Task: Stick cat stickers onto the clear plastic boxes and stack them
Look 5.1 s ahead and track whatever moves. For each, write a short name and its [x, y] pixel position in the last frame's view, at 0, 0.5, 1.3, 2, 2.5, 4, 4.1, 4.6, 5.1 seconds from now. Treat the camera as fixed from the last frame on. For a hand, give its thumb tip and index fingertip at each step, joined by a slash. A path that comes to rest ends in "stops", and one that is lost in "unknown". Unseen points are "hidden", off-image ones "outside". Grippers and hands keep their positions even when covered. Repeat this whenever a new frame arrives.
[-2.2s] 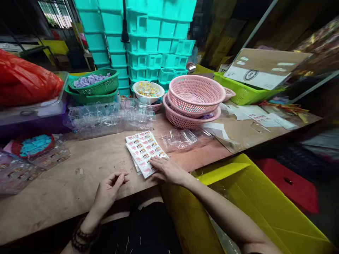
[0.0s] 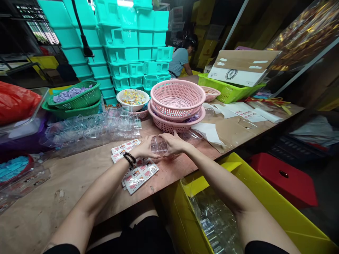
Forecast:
row of clear plastic boxes: [158, 145] [163, 145] [169, 144] [166, 141] [157, 141] [109, 166] [108, 167] [103, 167] [106, 161]
clear plastic box: hidden hidden hidden hidden hidden [148, 149] [148, 149] [151, 153] [135, 144]
left hand: [160, 158]/[157, 136] [160, 158]/[158, 138] [171, 156]/[164, 136] [163, 152]/[158, 131] [152, 150]/[146, 126] [112, 179]/[108, 149] [112, 179]/[109, 150] [108, 179]/[106, 153] [107, 176]/[105, 150]
right hand: [161, 156]/[156, 137] [172, 156]/[164, 136] [171, 156]/[165, 133] [171, 150]/[168, 131] [166, 135]/[160, 128] [115, 148]/[115, 165] [115, 148]/[113, 168] [158, 161]/[148, 143] [138, 158]/[134, 134]

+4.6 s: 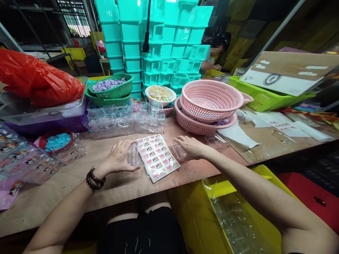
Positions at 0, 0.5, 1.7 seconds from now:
row of clear plastic boxes: [136, 154] [139, 150] [123, 156]
clear plastic box: [179, 150] [169, 138] [122, 157]
left hand: [137, 166]/[137, 142] [137, 163]/[136, 139] [119, 171]/[128, 144]
right hand: [182, 158]/[173, 140] [167, 152]/[163, 129] [120, 170]/[127, 143]

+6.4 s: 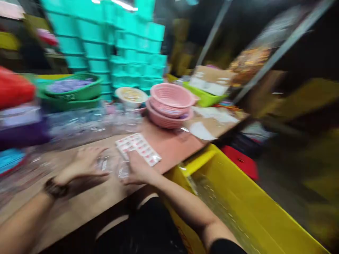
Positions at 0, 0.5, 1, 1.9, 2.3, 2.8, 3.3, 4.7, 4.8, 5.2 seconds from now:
row of clear plastic boxes: [110, 162] [107, 161] [107, 162] [91, 165] [96, 161] stops
clear plastic box: [123, 169] [116, 163] [114, 165] [112, 165] [107, 167] stops
cat sticker sheet: [141, 149] [141, 149] [141, 149] [141, 149] [141, 149] [139, 151] [140, 175] [123, 211] [124, 216] [118, 205]
left hand: [112, 166]/[113, 147] [103, 176]/[105, 151] [102, 176]/[105, 151] [68, 145]/[62, 139] [82, 150]/[76, 146] [104, 167]/[106, 157] [131, 162]/[111, 146] [122, 187]/[123, 189] [123, 188]/[122, 190] [129, 191]/[123, 200]
right hand: [118, 184]/[120, 160] [114, 175]/[114, 151] [111, 175]/[111, 151] [110, 181]/[107, 148] [96, 185]/[108, 150] [145, 145]/[147, 144] [149, 166]/[145, 162] [128, 183]/[128, 183] [128, 186]/[127, 186] [135, 195]/[124, 203]

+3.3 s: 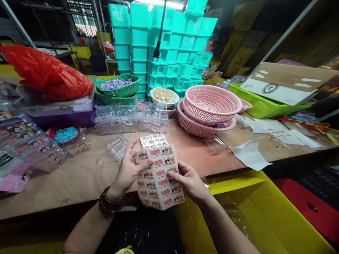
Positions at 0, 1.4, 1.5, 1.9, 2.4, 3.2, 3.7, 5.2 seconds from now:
cat sticker sheet: [158, 176] [138, 203] [137, 208] [134, 195] [128, 193] [127, 188] stops
cat sticker: hidden hidden hidden hidden [152, 170] [127, 155] stops
left hand: [153, 161]/[138, 140] [140, 182]/[141, 184] [140, 182]/[140, 184] [146, 187]/[139, 193] [121, 179]/[123, 185] [123, 169]/[124, 162] stops
right hand: [170, 171]/[166, 165] [146, 180]/[146, 180] [145, 183]/[144, 182] [150, 194]/[139, 196] [161, 172]/[161, 170] [129, 147]/[136, 150] [127, 148]/[135, 150] [125, 149]/[134, 151]

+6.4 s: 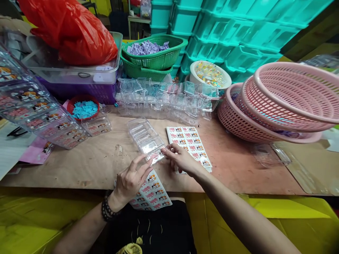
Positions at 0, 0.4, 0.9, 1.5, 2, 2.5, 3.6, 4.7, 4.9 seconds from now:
clear plastic box: [155, 154] [154, 155] [155, 155] [159, 162] [159, 163] [156, 155] stops
cat sticker sheet: [151, 193] [149, 196] [147, 197] [150, 196] [150, 200] [149, 194] [155, 192] [161, 192] [155, 194]
cat sticker: [156, 157] [155, 157] [154, 156] [160, 164] [160, 165] [154, 152] stops
left hand: [150, 166]/[152, 159] [148, 165]/[151, 159] [147, 165]/[150, 157] [153, 173]/[150, 155] [154, 174]/[149, 155] [145, 170]/[137, 154] [155, 184]/[155, 175] [159, 188]/[155, 183] [158, 177]/[157, 171]
right hand: [160, 148]/[165, 152] [151, 151]/[165, 151] [151, 153]/[161, 150] [158, 164]/[159, 149] [168, 149]/[161, 154] [168, 154]/[165, 150] [162, 182]/[164, 183] [159, 187]/[166, 184] [163, 177]/[161, 175]

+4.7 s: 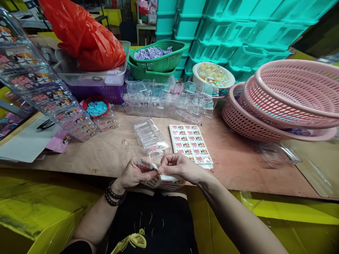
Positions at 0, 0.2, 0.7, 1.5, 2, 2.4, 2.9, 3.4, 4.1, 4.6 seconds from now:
cat sticker sheet: [160, 177] [155, 179] [160, 185] [151, 192] [156, 186] [153, 182] [141, 195] [141, 185] [141, 187] [140, 188]
cat sticker: hidden hidden hidden hidden hidden [180, 151] [153, 137] [151, 138] stops
left hand: [158, 173]/[156, 171] [158, 165]/[158, 162] [154, 162]/[153, 170] [153, 171]/[152, 175] [150, 184]/[150, 175] [136, 174]/[138, 172] [139, 153]/[139, 166] [145, 152]/[146, 147] [148, 152]/[148, 142] [145, 151]/[147, 141]
right hand: [158, 170]/[165, 171] [162, 164]/[160, 163] [160, 173]/[156, 174] [165, 184]/[166, 151] [170, 182]/[170, 152] [176, 160]/[177, 149] [154, 134]/[163, 137] [151, 134]/[160, 135] [150, 135]/[159, 135] [156, 136]/[160, 137]

